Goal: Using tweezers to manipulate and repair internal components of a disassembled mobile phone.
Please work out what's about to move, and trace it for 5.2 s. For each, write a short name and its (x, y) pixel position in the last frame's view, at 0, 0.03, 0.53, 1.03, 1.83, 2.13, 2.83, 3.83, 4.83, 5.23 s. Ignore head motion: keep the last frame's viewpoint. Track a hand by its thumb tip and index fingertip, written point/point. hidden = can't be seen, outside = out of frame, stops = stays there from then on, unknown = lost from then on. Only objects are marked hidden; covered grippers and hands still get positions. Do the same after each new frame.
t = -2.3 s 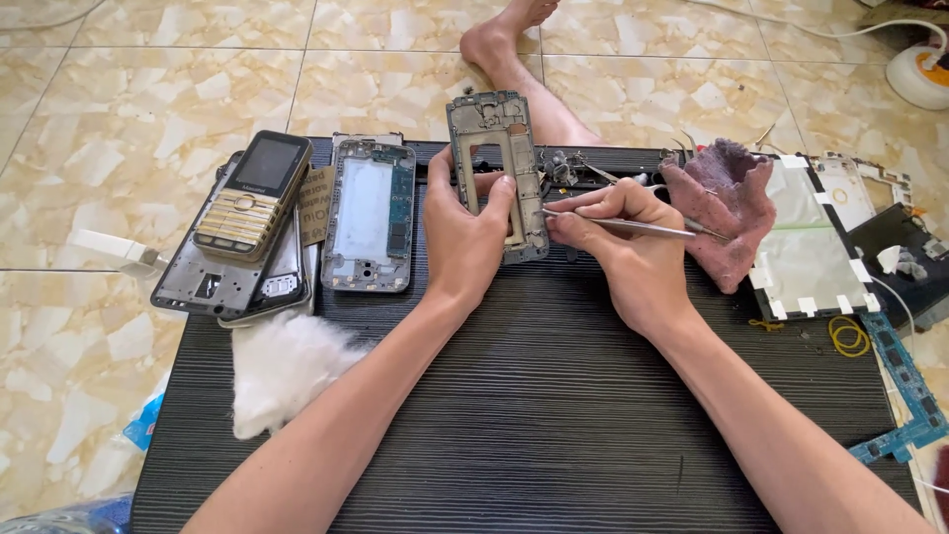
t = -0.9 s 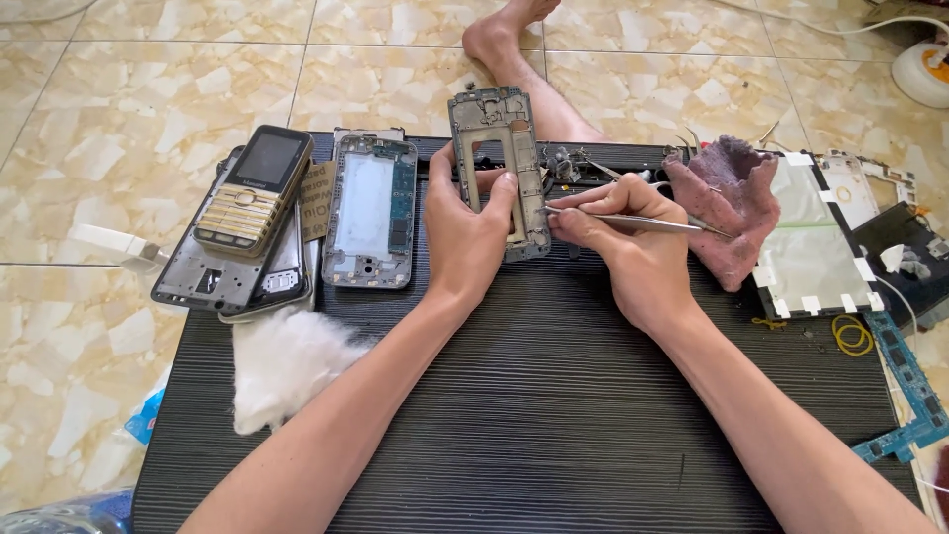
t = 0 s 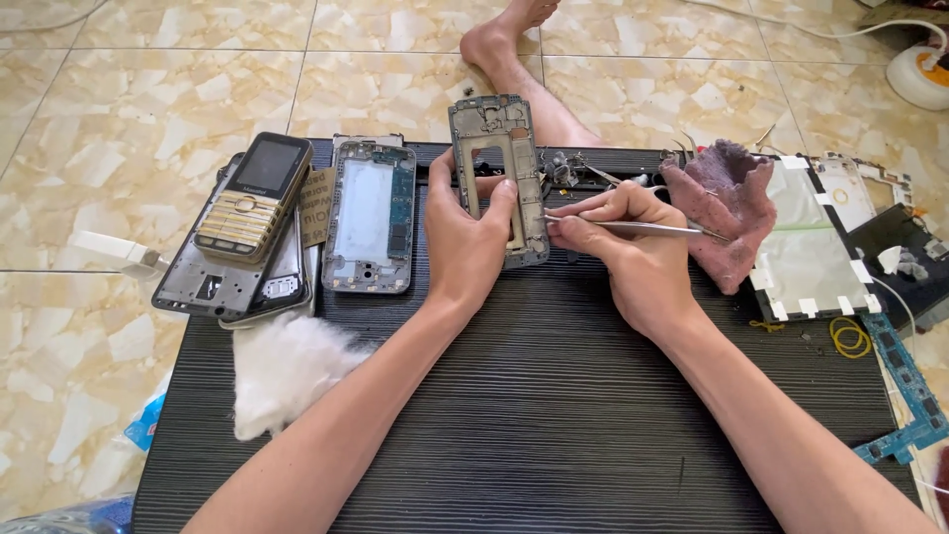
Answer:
metal tweezers: (629, 225) (630, 223) (626, 224) (616, 231) (617, 232) (617, 234) (616, 230) (622, 231) (621, 234) (609, 243)
right hand: (561, 218)/(585, 225) (564, 215)/(587, 223) (555, 218)/(581, 224) (551, 227)/(576, 228) (551, 224)/(572, 227) (548, 225)/(567, 229) (551, 220)/(572, 230) (555, 223)/(579, 232) (553, 228)/(576, 234) (547, 227)/(566, 233)

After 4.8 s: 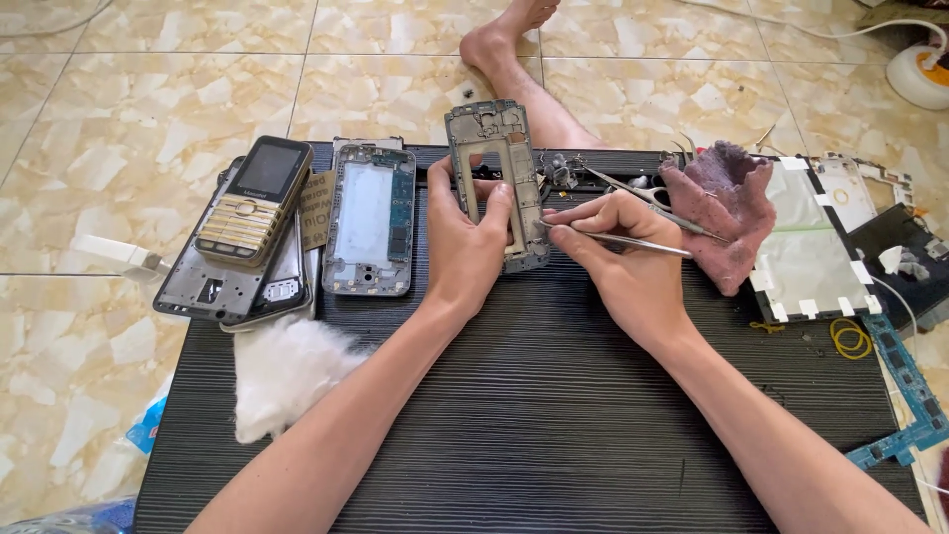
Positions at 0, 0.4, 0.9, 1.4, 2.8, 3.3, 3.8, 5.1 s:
gray metal phone midframe with cutout: (497, 185) (490, 184) (494, 184) (494, 181) (494, 186) (492, 183) (494, 185) (557, 291)
metal tweezers: (617, 237) (605, 247) (618, 230) (620, 232) (619, 234) (617, 231) (616, 233) (679, 216)
left hand: (496, 189)/(470, 159) (494, 185)/(468, 156) (501, 186)/(474, 156) (498, 184)/(471, 153) (497, 186)/(471, 156) (496, 185)/(470, 156) (498, 187)/(472, 158) (549, 290)/(546, 236)
right hand: (549, 231)/(573, 238) (544, 231)/(562, 236) (556, 221)/(577, 229) (553, 225)/(576, 230) (553, 220)/(577, 228) (551, 219)/(575, 227) (551, 227)/(576, 231) (625, 189)/(650, 190)

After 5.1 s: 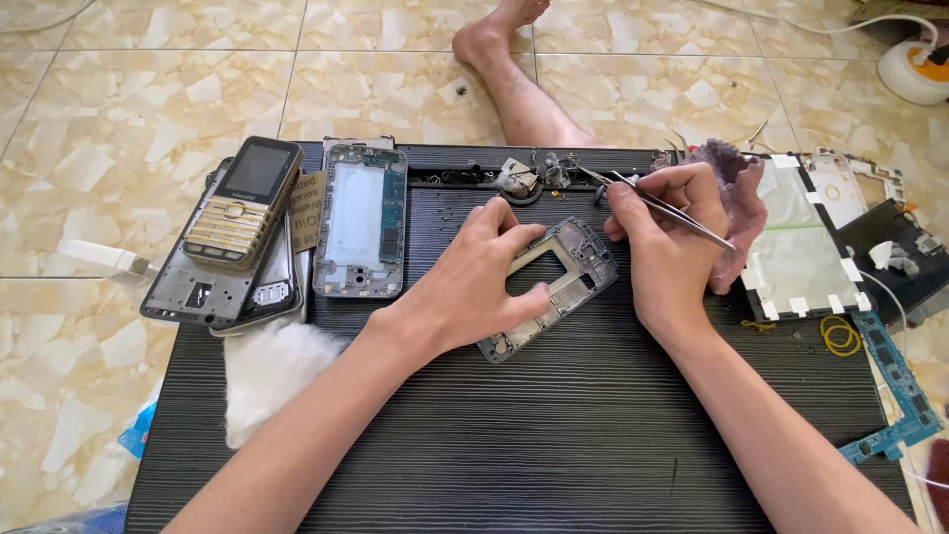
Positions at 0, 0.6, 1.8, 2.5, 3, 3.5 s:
gray metal phone midframe with cutout: (546, 288) (519, 294) stops
metal tweezers: (670, 211) (456, 346) (351, 381) (355, 387) (441, 320) (424, 344)
small white cotton tuft: hidden hidden hidden hidden (369, 337) (363, 357)
left hand: (541, 287)/(539, 233) (413, 206)/(428, 204) (402, 192)/(422, 192) (404, 202)/(417, 192) (400, 193)/(419, 191) (402, 194)/(422, 193)
right hand: (616, 184)/(642, 185) (417, 359)/(427, 346) (321, 394)/(338, 381) (337, 402)/(341, 386) (393, 346)/(415, 339) (385, 361)/(412, 357)

